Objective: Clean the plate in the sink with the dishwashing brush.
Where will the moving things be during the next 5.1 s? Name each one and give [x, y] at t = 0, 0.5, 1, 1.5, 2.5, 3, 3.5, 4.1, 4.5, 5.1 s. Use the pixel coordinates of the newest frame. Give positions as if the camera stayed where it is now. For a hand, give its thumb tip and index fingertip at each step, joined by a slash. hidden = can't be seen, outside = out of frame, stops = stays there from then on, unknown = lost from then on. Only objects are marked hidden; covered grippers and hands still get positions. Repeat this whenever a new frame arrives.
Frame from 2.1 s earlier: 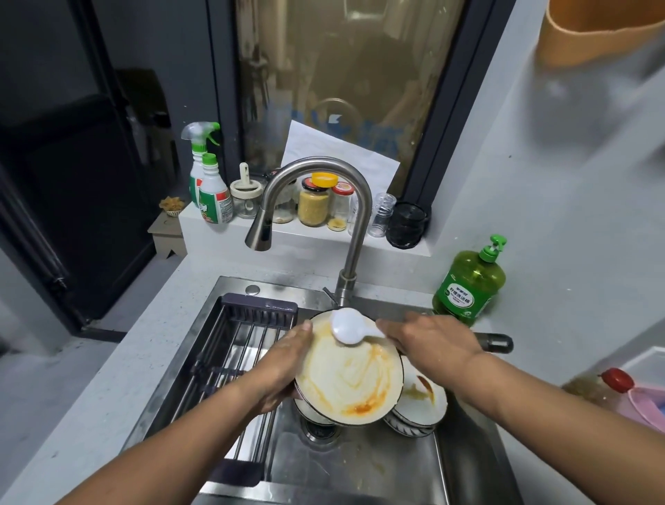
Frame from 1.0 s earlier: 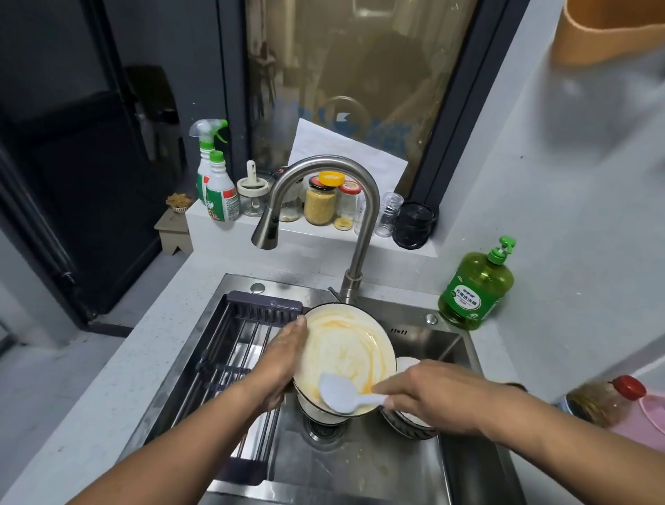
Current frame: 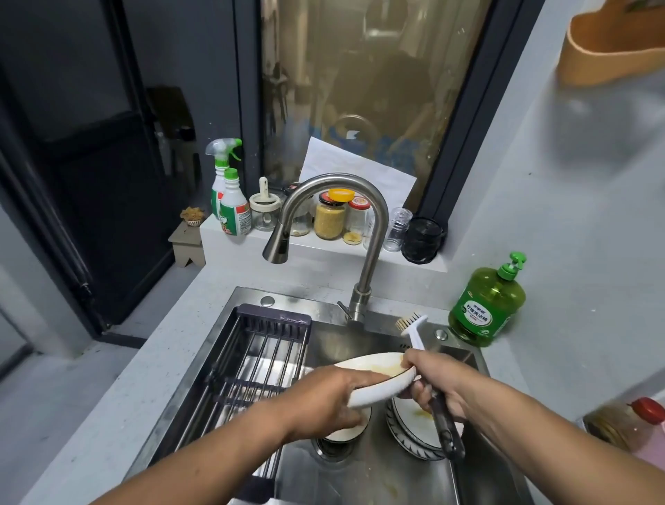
white dish brush with dark handle: [419, 346] [377, 346] [380, 331] [390, 360] [407, 329] [367, 323] [372, 308] [380, 334] [411, 313] [372, 325]
white plate with black rim: [374, 378] [336, 378] [342, 371] [318, 344] [348, 360] [360, 376] [338, 355] [320, 326] [333, 337] [349, 349]
left hand: [364, 423]/[394, 378] [346, 387]/[347, 353] [334, 378]/[333, 345] [310, 338]/[314, 331] [332, 357]/[338, 335] [351, 387]/[359, 352] [325, 366]/[325, 331] [311, 328]/[310, 319] [320, 343]/[324, 335] [329, 335]/[336, 327]
right hand: [402, 367]/[398, 375] [389, 348]/[377, 331] [393, 336]/[382, 321] [402, 366]/[387, 347] [384, 359]/[385, 330] [382, 370]/[370, 346] [388, 309]/[369, 297] [400, 344]/[377, 320] [427, 321]/[409, 303] [386, 332]/[367, 316]

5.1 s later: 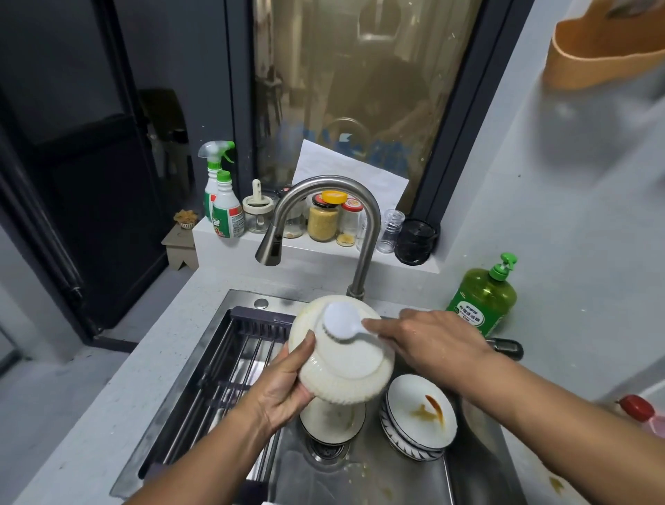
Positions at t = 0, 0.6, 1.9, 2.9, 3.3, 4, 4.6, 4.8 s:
white dish brush with dark handle: [364, 327] [389, 354] [429, 387] [463, 393] [467, 401] [449, 391] [380, 384] [400, 364]
white plate with black rim: [342, 351] [332, 342] [323, 399] [321, 413] stops
white plate with black rim: [421, 411] [421, 411] [421, 411] [424, 398] [427, 399] [417, 379] [367, 362] [354, 355]
left hand: [321, 337]/[329, 329] [323, 342]/[326, 325] [332, 431]/[349, 411] [398, 397]/[386, 401] [389, 401]/[377, 393] [384, 385]/[384, 381] [329, 335]/[330, 338] [317, 327]/[322, 327]
right hand: [378, 334]/[359, 318] [400, 359]/[380, 341] [441, 404]/[442, 409] [468, 403]/[473, 406] [473, 412]/[477, 414] [461, 398]/[458, 402] [399, 391]/[382, 375] [413, 368]/[400, 365]

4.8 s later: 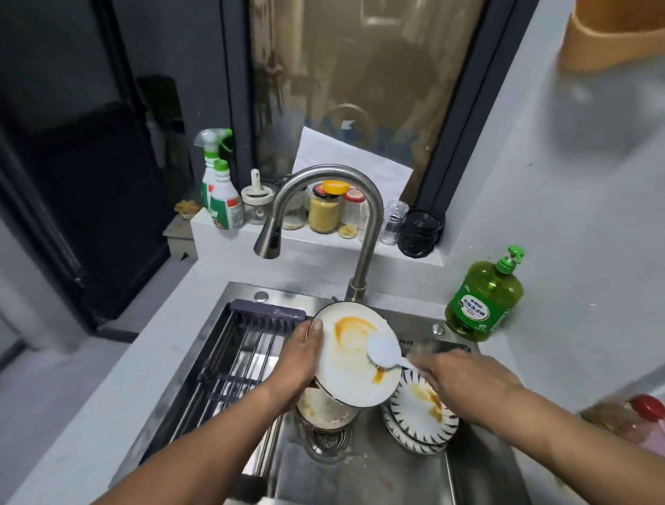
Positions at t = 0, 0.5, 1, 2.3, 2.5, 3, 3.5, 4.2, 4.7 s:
white dish brush with dark handle: [402, 361] [368, 375] [393, 359] [356, 381] [370, 353] [355, 404] [363, 356] [398, 363] [400, 361]
white plate with black rim: [354, 354] [356, 357] [340, 336] [362, 395] [363, 397] [347, 365] [358, 389] [325, 386] [341, 404]
left hand: [317, 322]/[322, 322] [315, 311]/[320, 309] [299, 306]/[299, 300] [316, 330]/[337, 355] [319, 340]/[338, 352] [307, 323]/[321, 337] [310, 337]/[334, 359] [293, 330]/[299, 337] [321, 349]/[314, 356]
right hand: [416, 365]/[403, 361] [388, 382]/[366, 362] [404, 364]/[387, 351] [380, 384]/[356, 366] [390, 356]/[367, 340] [370, 406]/[357, 394] [381, 365]/[364, 353] [397, 372]/[401, 369] [394, 393]/[400, 392]

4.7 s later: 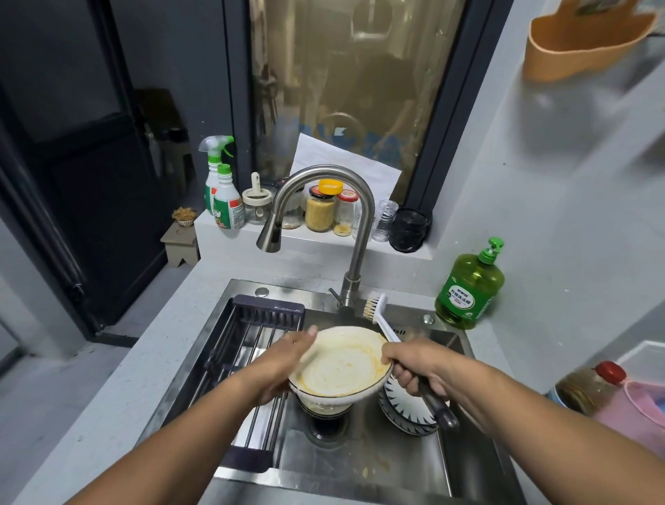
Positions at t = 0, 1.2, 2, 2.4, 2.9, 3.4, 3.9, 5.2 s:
white dish brush with dark handle: [392, 336] [374, 313] [408, 298] [388, 288] [358, 293] [377, 298] [388, 300] [362, 290]
white plate with black rim: [341, 365] [339, 354] [334, 324] [361, 344] [328, 348] [330, 342] [322, 317] [341, 334]
left hand: [321, 327]/[315, 338] [337, 365]/[333, 331] [327, 329]/[329, 319] [344, 346]/[337, 318] [336, 344]/[330, 322] [329, 344]/[323, 322] [311, 317]/[301, 305] [337, 331]/[334, 308]
right hand: [387, 365]/[392, 363] [384, 311]/[388, 319] [387, 306]/[399, 324] [378, 329]/[375, 307] [369, 296]/[353, 284] [389, 297]/[375, 291] [399, 302]/[386, 296] [379, 291]/[363, 277]

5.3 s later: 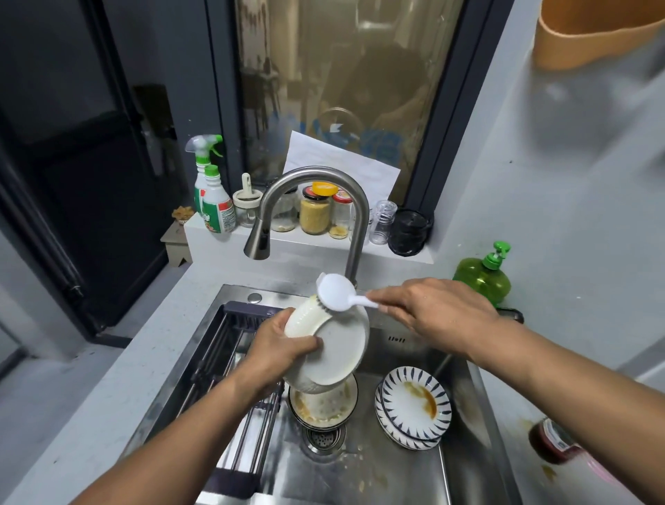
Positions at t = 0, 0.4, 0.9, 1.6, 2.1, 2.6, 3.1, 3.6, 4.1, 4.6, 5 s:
white dish brush with dark handle: [359, 300] [384, 311] [378, 332] [351, 332] [358, 321] [366, 322] [386, 318] [409, 364] [405, 379] [402, 382] [429, 385]
white plate with black rim: [327, 345] [306, 323] [305, 338] [330, 345] [340, 353] [340, 353] [330, 353] [334, 365] [322, 383] [323, 388] [324, 395]
left hand: [322, 345]/[314, 318] [289, 325]/[290, 314] [290, 344]/[298, 341] [317, 339]/[323, 325] [334, 355]/[330, 331] [337, 364]/[331, 339] [322, 369]/[316, 340] [339, 387]/[336, 361] [328, 416]/[347, 389] [324, 432]/[347, 398] [338, 425]/[345, 400]
right hand: [378, 302]/[362, 288] [397, 317]/[386, 303] [397, 344]/[378, 318] [369, 335]/[350, 318] [372, 329]/[357, 315] [375, 327]/[362, 317] [394, 319]/[382, 313] [416, 366]/[407, 360] [412, 381]/[402, 377] [412, 385]/[404, 379] [436, 390]/[429, 384]

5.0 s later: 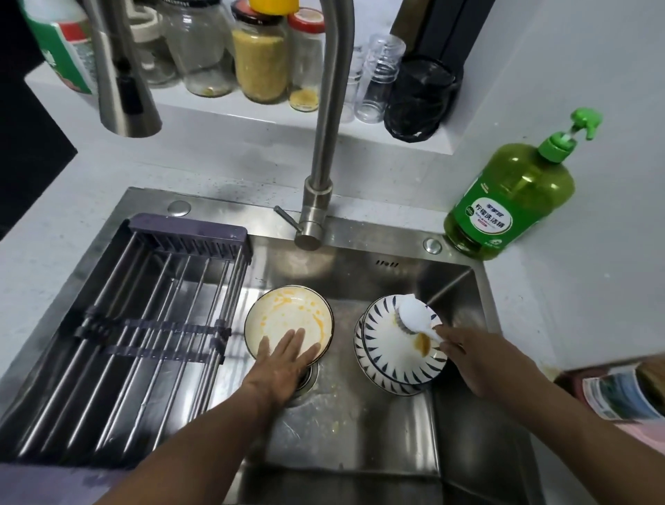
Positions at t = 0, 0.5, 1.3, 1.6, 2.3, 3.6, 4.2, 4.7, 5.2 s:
white dish brush with dark handle: [430, 331] [457, 337] [448, 336] [454, 332] [338, 341] [321, 371] [375, 314] [279, 336] [289, 406]
white plate with blue striped rim: [405, 339] [407, 339] [408, 334] [404, 321] [323, 339] [275, 305] [299, 313] [308, 358] [280, 299]
left hand: [307, 373]/[317, 339] [369, 333]/[366, 316] [376, 317]/[371, 313] [367, 300]/[375, 306] [248, 271]/[289, 285] [182, 256]/[221, 261] [214, 269]/[255, 272] [179, 269]/[277, 305] [177, 253]/[226, 266]
right hand: [441, 340]/[430, 328] [466, 345]/[455, 327] [462, 346]/[454, 333] [472, 345]/[459, 329] [358, 348]/[337, 318] [333, 383]/[328, 373] [449, 350]/[394, 322] [326, 354]/[281, 313] [306, 421]/[298, 404]

